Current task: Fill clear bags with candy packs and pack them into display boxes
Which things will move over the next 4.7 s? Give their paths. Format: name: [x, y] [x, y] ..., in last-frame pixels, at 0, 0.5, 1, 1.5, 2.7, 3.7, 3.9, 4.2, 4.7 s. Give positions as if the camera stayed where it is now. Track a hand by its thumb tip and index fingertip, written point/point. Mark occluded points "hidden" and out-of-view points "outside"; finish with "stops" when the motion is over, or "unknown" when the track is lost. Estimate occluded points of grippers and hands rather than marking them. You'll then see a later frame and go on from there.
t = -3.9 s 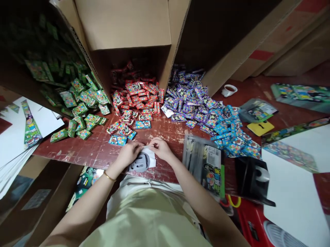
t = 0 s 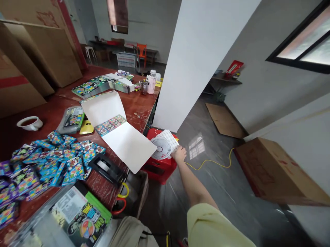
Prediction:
white label sheet: [169, 141] [169, 141] [108, 184] hidden hidden hidden hidden hidden hidden
right hand: [170, 153]/[178, 147] [174, 145]/[175, 144] [129, 188]/[127, 176] outside unknown

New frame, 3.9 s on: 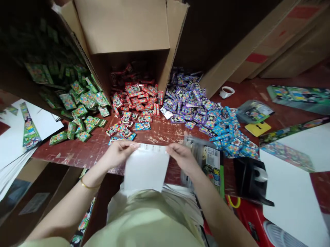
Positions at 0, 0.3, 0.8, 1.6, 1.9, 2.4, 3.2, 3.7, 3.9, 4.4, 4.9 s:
white label sheet: [146, 168] [109, 164] [165, 164] [174, 160] stops
grey plastic stand: hidden [141, 158] [178, 159] [168, 154] stops
clear bag with black and green print: [212, 168] [212, 168] [212, 168] [212, 168] [213, 171] [211, 172] [224, 169] [194, 185] [212, 177] [199, 172] [184, 152]
left hand: [140, 147]/[139, 150] [96, 150]/[95, 152] [157, 145]/[155, 149] [156, 143]/[156, 135] [203, 194]/[215, 183] [194, 189]/[208, 180] [217, 167]/[229, 147] [204, 166]/[196, 168] [184, 164]/[176, 170] [199, 155]/[187, 162] [191, 133]/[184, 139]
right hand: [167, 146]/[168, 154] [139, 167]/[140, 148] [177, 164]/[180, 152] [179, 155]/[182, 150] [207, 145]/[209, 141] [204, 152]/[207, 145] [235, 155]/[232, 161] [226, 164]/[223, 171] [245, 158]/[241, 165] [222, 152]/[218, 153] [183, 167]/[181, 162]

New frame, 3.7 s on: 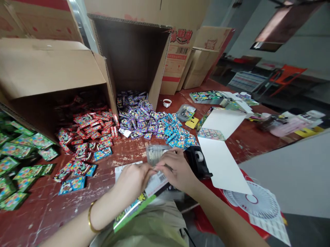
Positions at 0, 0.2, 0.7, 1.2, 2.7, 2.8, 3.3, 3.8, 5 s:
clear bag with black and green print: [144, 192] [155, 177] [144, 178] [134, 164] [116, 189] [120, 187] [109, 187] [88, 185] [82, 190]
left hand: [151, 170]/[149, 175] [136, 176]/[132, 185] [143, 163]/[137, 173] [133, 147]/[133, 152] [123, 165]/[128, 169] [125, 165]/[131, 168] [109, 162]/[116, 162] [92, 162]/[98, 165] [85, 165]/[94, 165]
right hand: [161, 162]/[161, 168] [170, 152]/[171, 158] [155, 153]/[157, 155] [139, 179]/[139, 175] [134, 150]/[133, 148] [133, 151]/[132, 154] [118, 147]/[120, 154] [113, 125]/[114, 121] [94, 160]/[100, 163]

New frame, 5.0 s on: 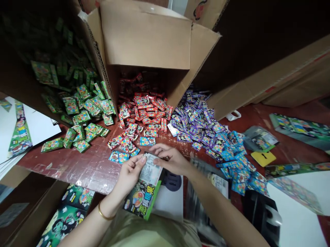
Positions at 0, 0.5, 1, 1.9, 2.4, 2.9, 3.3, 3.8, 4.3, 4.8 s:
clear bag with black and green print: [145, 187] [134, 185] [130, 183] [134, 187] [89, 190] [115, 178] [156, 192] [161, 201] [150, 203] [146, 205]
red candy pack: hidden [152, 128] [147, 138] hidden hidden hidden hidden hidden hidden hidden
green candy pack: hidden hidden hidden hidden hidden [126, 122] [170, 151] [172, 164] [155, 173] hidden
left hand: [147, 157]/[149, 158] [133, 160]/[136, 159] [130, 158]/[131, 159] [134, 156]/[138, 157] [72, 170]/[76, 168] [104, 155]/[108, 152] [153, 165]/[155, 162] [161, 175]/[160, 173] [146, 178]/[144, 165] [142, 179]/[142, 176]
right hand: [156, 156]/[157, 161] [145, 137]/[152, 129] [146, 140]/[150, 137] [142, 155]/[142, 158] [96, 133]/[92, 127] [127, 123]/[128, 121] [165, 145]/[165, 139] [172, 164]/[172, 160] [156, 179]/[152, 171] [155, 180]/[152, 177]

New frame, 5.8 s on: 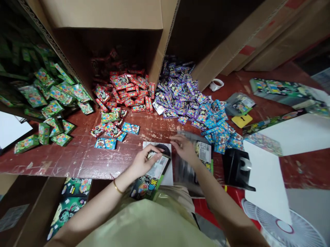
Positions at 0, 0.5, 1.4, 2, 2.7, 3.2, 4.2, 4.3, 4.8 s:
clear bag with black and green print: [151, 176] [154, 173] [153, 176] [152, 176] [163, 170] [156, 174] [164, 181] stops
left hand: [159, 155]/[158, 154] [163, 151]/[162, 151] [163, 152]/[161, 150] [163, 159]/[156, 152] [150, 176]/[147, 157] [153, 151]/[134, 134] [159, 158]/[153, 154] [159, 158]/[153, 152] [158, 154]/[158, 157]
right hand: [168, 143]/[166, 143] [172, 141]/[172, 142] [173, 137]/[180, 132] [158, 152]/[163, 144] [172, 150]/[176, 135] [167, 168]/[184, 149] [171, 160]/[182, 151] [172, 160]/[187, 150] [169, 156]/[171, 144]

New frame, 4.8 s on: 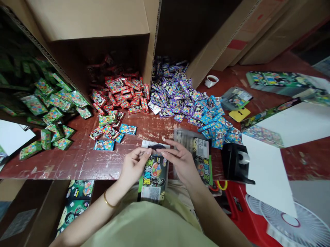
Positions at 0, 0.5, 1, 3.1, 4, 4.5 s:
clear bag with black and green print: [154, 176] [157, 176] [155, 177] [280, 132] [319, 137] [319, 137]
clear bag with black and green print: [202, 161] [202, 161] [202, 161] [202, 161] [211, 156] [197, 174]
left hand: [151, 151]/[152, 154] [163, 159]/[156, 154] [162, 162]/[154, 154] unknown
right hand: [162, 152]/[165, 142] [163, 147]/[167, 147] [156, 156]/[160, 150] [272, 134]/[268, 133] [214, 150]/[212, 155] [217, 160]/[216, 166]

